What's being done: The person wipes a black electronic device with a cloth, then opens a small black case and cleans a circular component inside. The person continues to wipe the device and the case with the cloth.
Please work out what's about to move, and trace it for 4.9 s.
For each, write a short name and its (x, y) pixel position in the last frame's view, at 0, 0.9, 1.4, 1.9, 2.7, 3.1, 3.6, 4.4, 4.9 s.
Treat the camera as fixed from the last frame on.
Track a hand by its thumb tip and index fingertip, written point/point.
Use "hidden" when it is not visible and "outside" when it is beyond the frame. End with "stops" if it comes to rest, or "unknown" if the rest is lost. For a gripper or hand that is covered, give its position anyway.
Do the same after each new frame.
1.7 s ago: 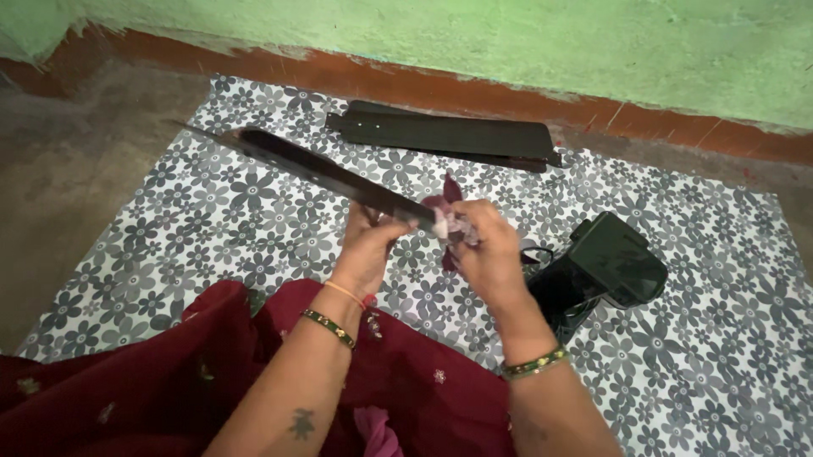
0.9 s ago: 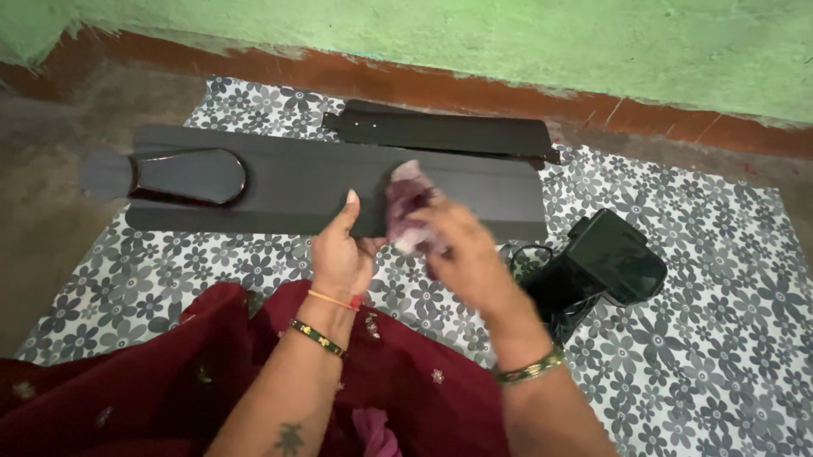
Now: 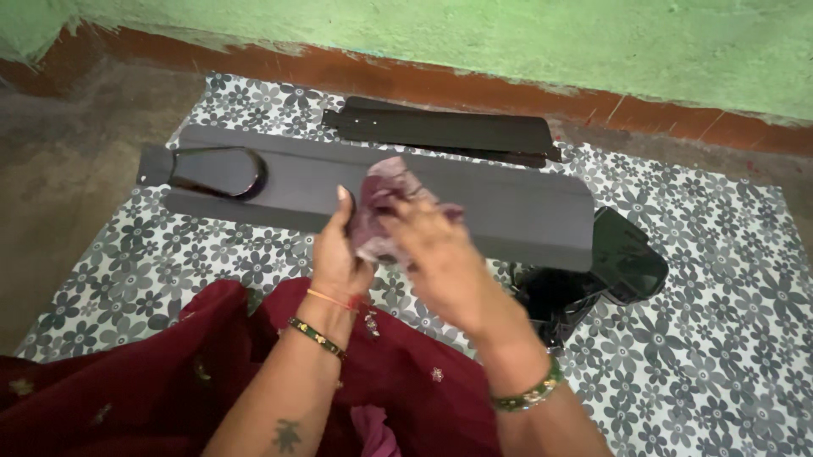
dark ceiling fan blade: (371, 193) (360, 183) (336, 171) (357, 172) (333, 158) (350, 165) (333, 155) (435, 125) (445, 124)
maroon checked cloth: (390, 207) (396, 189) (536, 173) (397, 185) (517, 176) (409, 180) (559, 186) (474, 308) (457, 302)
left hand: (342, 195)/(373, 195) (345, 192)/(372, 186) (336, 179)/(365, 175) (350, 179)/(373, 167) (351, 171)/(375, 169) (363, 176)/(381, 167) (345, 166)/(371, 163) (414, 115)/(422, 126) (446, 121)/(441, 128)
right hand: (410, 267)/(388, 219) (400, 258)/(390, 207) (528, 208)/(540, 167) (406, 255)/(391, 201) (510, 211)/(517, 166) (425, 240)/(406, 188) (555, 213)/(568, 172) (477, 302)/(466, 276) (475, 307)/(450, 278)

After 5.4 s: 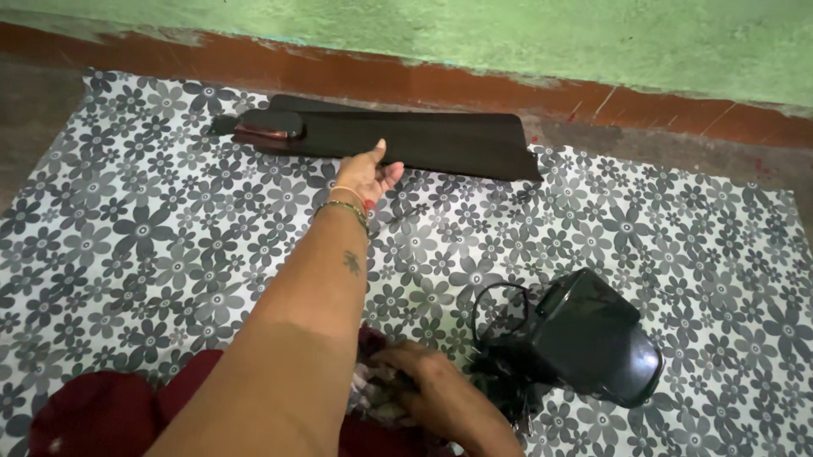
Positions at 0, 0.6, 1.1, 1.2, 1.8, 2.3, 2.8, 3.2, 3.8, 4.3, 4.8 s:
maroon checked cloth: (379, 383) (380, 371) (562, 329) (667, 358) (567, 332) (438, 322) (462, 326) (507, 355) outside outside (481, 312)
black coffee maker: (578, 343) (578, 343) (562, 328) (558, 324) (526, 312) (424, 295) (434, 307) (451, 380) outside outside (445, 307)
left hand: (381, 143)/(381, 148) (388, 153)/(386, 158) (558, 254)/(565, 240) (593, 293)/(565, 271) (523, 269)/(502, 276) (423, 244)/(389, 226) (452, 253)/(416, 211) (485, 253)/(436, 190) (664, 313)/(541, 176) (372, 296)/(358, 276) outside
right hand: (402, 398)/(375, 358) (406, 391)/(382, 354) (603, 362)/(615, 312) (694, 369)/(719, 333) (606, 325)/(617, 306) (473, 320)/(486, 303) (499, 327)/(500, 302) (556, 366)/(542, 328) outside outside (536, 331)/(540, 295)

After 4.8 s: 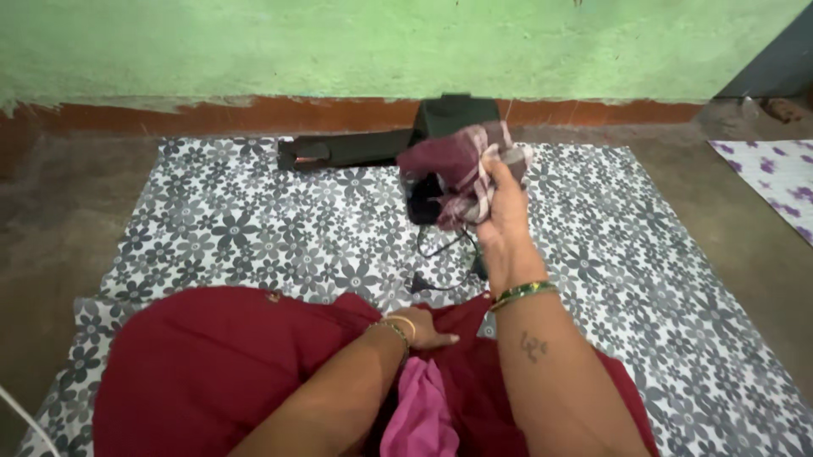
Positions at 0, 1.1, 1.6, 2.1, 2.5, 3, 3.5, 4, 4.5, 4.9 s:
maroon checked cloth: (462, 168) (425, 223) (478, 202) (405, 175) (421, 171) (401, 176) (424, 172) (448, 226) (471, 278) (476, 282)
black coffee maker: (451, 140) (413, 199) (406, 199) (395, 201) (400, 199) (393, 202) (400, 199) (384, 183) (351, 154) (334, 139)
left hand: (457, 341)/(421, 332) (400, 221)/(410, 223) (398, 201)/(407, 208) (391, 200)/(404, 207) (394, 199)/(407, 206) (391, 200)/(407, 209) (393, 199)/(409, 208) (370, 182)/(389, 190) (333, 157)/(353, 162) (317, 146)/(339, 150)
right hand: (488, 161)/(486, 152) (438, 213)/(443, 213) (482, 204)/(497, 181) (411, 204)/(401, 185) (429, 193)/(421, 174) (407, 200)/(395, 183) (432, 192)/(421, 175) (448, 253)/(455, 251) (401, 279)/(421, 269) (428, 275)/(429, 274)

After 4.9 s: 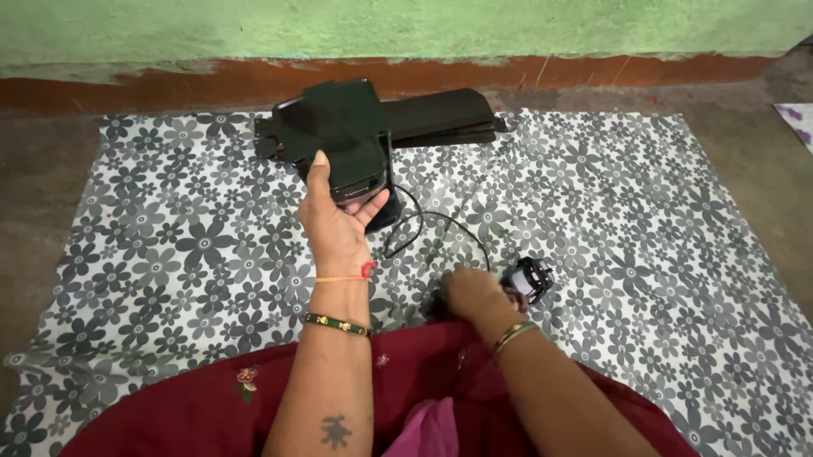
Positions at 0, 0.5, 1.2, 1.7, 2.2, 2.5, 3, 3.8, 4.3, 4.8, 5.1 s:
maroon checked cloth: (513, 302) (501, 304) (607, 256) (449, 293) (543, 190) (616, 248) (618, 190) (568, 251) (474, 270) (480, 266) (469, 204)
black coffee maker: (340, 145) (350, 146) (384, 154) (390, 145) (423, 159) (423, 153) (437, 185) (427, 216) (421, 217) (416, 221) (416, 208)
left hand: (318, 159)/(347, 158) (327, 158)/(360, 163) (357, 161)/(385, 169) (359, 155)/(388, 159) (378, 170)/(414, 171) (377, 166)/(412, 169) (416, 193)/(439, 202) (414, 223)/(432, 232) (384, 232)/(437, 235) (385, 233)/(437, 234) (385, 238)/(439, 242)
right hand: (455, 294)/(454, 289) (431, 319)/(443, 294) (549, 229)/(554, 221) (429, 266)/(434, 242) (574, 155)/(566, 144) (592, 196)/(592, 187) (639, 141)/(640, 132) (559, 202)/(571, 190) (447, 263)/(440, 204) (452, 225)/(447, 191) (457, 130)/(464, 128)

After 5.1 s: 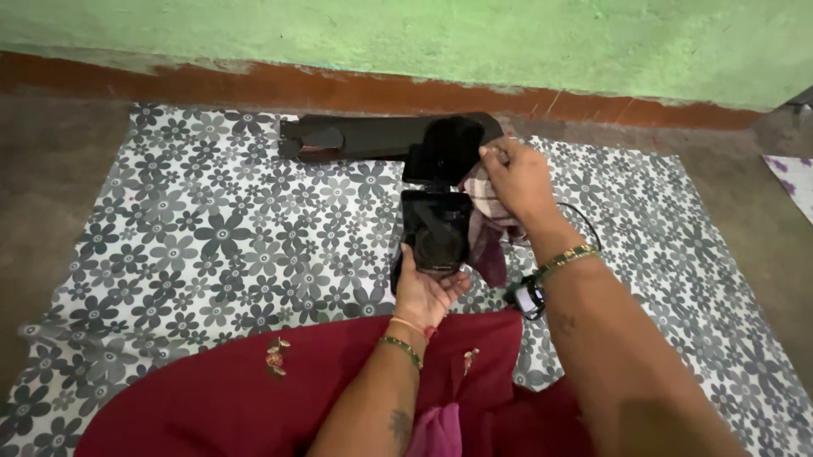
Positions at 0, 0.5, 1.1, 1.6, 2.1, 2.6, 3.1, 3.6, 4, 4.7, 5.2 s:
maroon checked cloth: (488, 218) (490, 240) (484, 279) (487, 282) (486, 281) (485, 273) (487, 287) (483, 271) (489, 283) (485, 301) (484, 300)
round mesh coffee filter: (440, 246) (440, 246) (440, 246) (440, 246) (440, 246) (440, 246) (440, 239) (460, 216) (467, 215) (403, 231) (403, 232)
left hand: (402, 245)/(452, 253) (402, 242)/(451, 252) (417, 233)/(441, 247) (418, 233)/(441, 246) (422, 234)/(443, 244) (406, 234)/(436, 243) (415, 234)/(439, 244) (412, 234)/(437, 250) (409, 206)/(424, 231) (374, 210)/(406, 221) (373, 213)/(411, 226)
right hand: (483, 149)/(489, 149) (479, 187)/(494, 182) (455, 232)/(464, 217) (458, 242)/(458, 224) (463, 222)/(464, 215) (476, 223)/(481, 213) (459, 228)/(467, 220) (474, 207)/(483, 201) (490, 213)/(488, 221) (463, 234)/(478, 226) (456, 236)/(470, 223)

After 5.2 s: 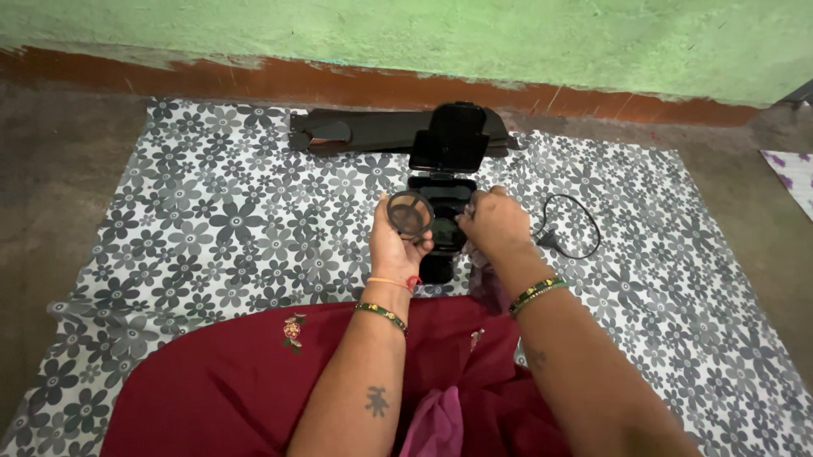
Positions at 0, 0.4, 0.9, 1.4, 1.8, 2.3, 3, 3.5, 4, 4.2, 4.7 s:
maroon checked cloth: (486, 279) (483, 277) (485, 283) (490, 273) (487, 258) (519, 297) (501, 286) (463, 280) (458, 268) (462, 270) (491, 234)
black coffee maker: (443, 208) (443, 208) (443, 208) (443, 208) (443, 208) (443, 208) (443, 208) (445, 207) (441, 195) (441, 195) (447, 191)
round mesh coffee filter: (409, 213) (410, 219) (414, 221) (415, 221) (413, 219) (415, 215) (419, 212) (428, 202) (426, 208) (433, 207) (448, 212)
black round filter holder: (446, 230) (445, 229) (447, 228) (448, 227) (459, 208) (503, 243) (480, 255) hidden hidden hidden hidden
left hand: (380, 196)/(416, 208) (383, 201)/(416, 214) (386, 200)/(421, 215) (385, 201)/(420, 215) (384, 200)/(419, 214) (388, 192)/(421, 206) (393, 186)/(425, 200) (399, 170)/(436, 188) (401, 179)/(431, 197) (406, 181)/(436, 196) (432, 179)/(456, 198)
right hand: (459, 218)/(473, 206) (459, 217)/(471, 205) (464, 214)/(474, 200) (463, 207)/(463, 204) (482, 200)/(485, 188) (522, 247)/(529, 253) (495, 220)/(500, 244) (455, 228)/(471, 230) (463, 211)/(474, 208) (462, 211)/(476, 209) (517, 206)/(513, 194)

